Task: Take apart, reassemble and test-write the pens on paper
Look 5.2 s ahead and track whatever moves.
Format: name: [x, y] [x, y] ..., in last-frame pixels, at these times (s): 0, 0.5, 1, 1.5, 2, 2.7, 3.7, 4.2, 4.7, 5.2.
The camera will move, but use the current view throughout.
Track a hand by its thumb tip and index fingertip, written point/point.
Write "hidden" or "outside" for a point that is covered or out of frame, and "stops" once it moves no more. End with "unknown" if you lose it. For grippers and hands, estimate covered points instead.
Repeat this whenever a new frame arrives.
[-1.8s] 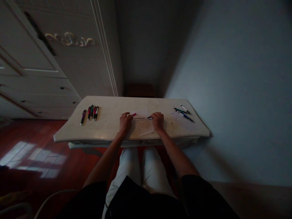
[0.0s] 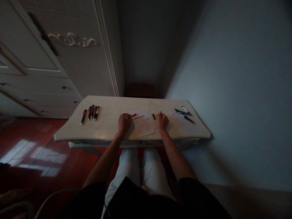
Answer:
thin ink refill: [140, 117] [140, 117] [140, 117] [140, 117] [140, 117] [140, 117] hidden hidden [147, 120] [148, 126]
left hand: [130, 116]/[132, 117] [129, 117]/[130, 115] [129, 117]/[131, 116] [129, 117]/[132, 117] [129, 118]/[131, 116] [137, 121]/[137, 121] [128, 115]/[129, 115] [127, 115]/[128, 114] [129, 115]/[130, 114] [141, 125]/[140, 123]
right hand: [161, 112]/[157, 115] [161, 112]/[157, 116] [154, 113]/[153, 116] [156, 112]/[154, 116] [158, 112]/[155, 116] [157, 113]/[155, 117] [138, 117]/[135, 116] [137, 117]/[136, 117] [153, 122]/[149, 120] [154, 128]/[151, 127]

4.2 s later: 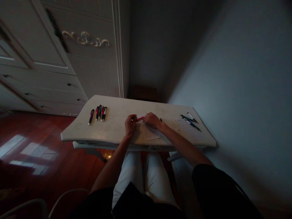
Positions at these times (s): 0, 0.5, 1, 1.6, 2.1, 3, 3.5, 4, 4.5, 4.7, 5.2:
thin ink refill: hidden [157, 125] [157, 130] [153, 130] [153, 130] [150, 120] [151, 122] [154, 126] stops
left hand: [136, 118]/[136, 116] [138, 118]/[139, 117] [150, 129]/[149, 127] [151, 131]/[150, 129] [150, 132]/[150, 131] [145, 126]/[143, 124] [145, 126]/[144, 124] [146, 128]/[145, 126] stops
right hand: [145, 121]/[143, 121] [162, 127]/[159, 125] [162, 132]/[159, 131] [156, 132]/[154, 131] [154, 131]/[152, 131] [156, 122]/[154, 121] [163, 122]/[161, 121] [166, 124]/[164, 124] [164, 126]/[162, 126] [163, 126]/[161, 126] [160, 127]/[158, 127]

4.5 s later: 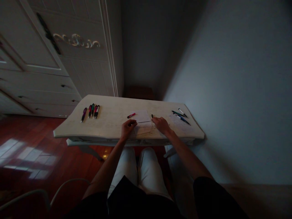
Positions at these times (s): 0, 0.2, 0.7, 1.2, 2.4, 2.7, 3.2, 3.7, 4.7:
thin ink refill: [144, 122] [144, 122] [143, 122] [142, 123] [142, 124] [142, 124] [143, 123] [141, 124] [154, 122]
left hand: [137, 123]/[136, 122] [137, 123]/[136, 122] [137, 124]/[137, 123] [137, 125]/[137, 123] [137, 124]/[136, 123] [137, 124]/[136, 123] [137, 124]/[136, 123] [139, 124]/[137, 123] [131, 116]/[130, 113]
right hand: [154, 121]/[152, 122] [154, 122]/[152, 122] [150, 122]/[148, 122] [148, 121]/[146, 122] [147, 123]/[146, 124] [148, 123]/[146, 124] [150, 122]/[148, 121] [145, 125]/[144, 124] [155, 123]/[154, 123]

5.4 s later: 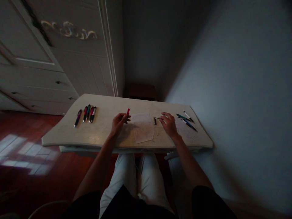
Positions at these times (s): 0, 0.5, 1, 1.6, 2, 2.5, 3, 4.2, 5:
pink pen barrel: [128, 114] [136, 122] [136, 122] [136, 123] [137, 123] [136, 123] [135, 119] [135, 121] [136, 123]
thin ink refill: [158, 118] [152, 121] [149, 121] [144, 123] [144, 123] [143, 122] [142, 116] [144, 119] [145, 123]
left hand: [127, 116]/[128, 116] [135, 123]/[134, 122] [135, 123]/[134, 123] [135, 124]/[135, 123] [135, 124]/[135, 123] [135, 123]/[135, 123] [133, 121]/[134, 120] [134, 122]/[134, 121] [134, 123]/[134, 122]
right hand: [160, 119]/[159, 119] [154, 122]/[153, 121] [152, 122]/[150, 122] [145, 123]/[143, 124] [144, 124]/[142, 124] [144, 124]/[142, 121] [152, 125]/[153, 120] [160, 124]/[159, 122] [157, 126]/[157, 124]

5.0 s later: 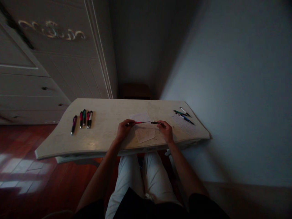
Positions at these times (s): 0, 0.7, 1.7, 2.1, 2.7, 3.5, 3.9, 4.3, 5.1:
black pen grip section: [154, 123] [149, 125] [145, 125] [141, 124] [142, 124] [144, 125] [146, 125] stops
left hand: [134, 124]/[135, 122] [136, 125]/[137, 124] [136, 126]/[136, 123] [131, 122]/[131, 118] [130, 121]/[133, 118] [130, 119]/[133, 117] [136, 126]/[136, 120] [135, 123]/[136, 123] [136, 124]/[136, 123]
right hand: [158, 124]/[157, 122] [151, 126]/[150, 124] [148, 125]/[147, 126] [145, 124]/[145, 126] [146, 124]/[145, 126] [147, 126]/[146, 127] [149, 126]/[148, 127] stops

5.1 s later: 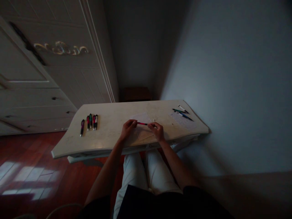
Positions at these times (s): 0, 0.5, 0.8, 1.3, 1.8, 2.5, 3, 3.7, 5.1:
right hand: [148, 125]/[148, 125] [148, 125]/[149, 125] [149, 125]/[149, 125] [148, 125]/[149, 126] [149, 125]/[149, 125] [148, 125]/[149, 126] [149, 125]/[149, 126] [150, 124]/[150, 128] [154, 121]/[153, 120]

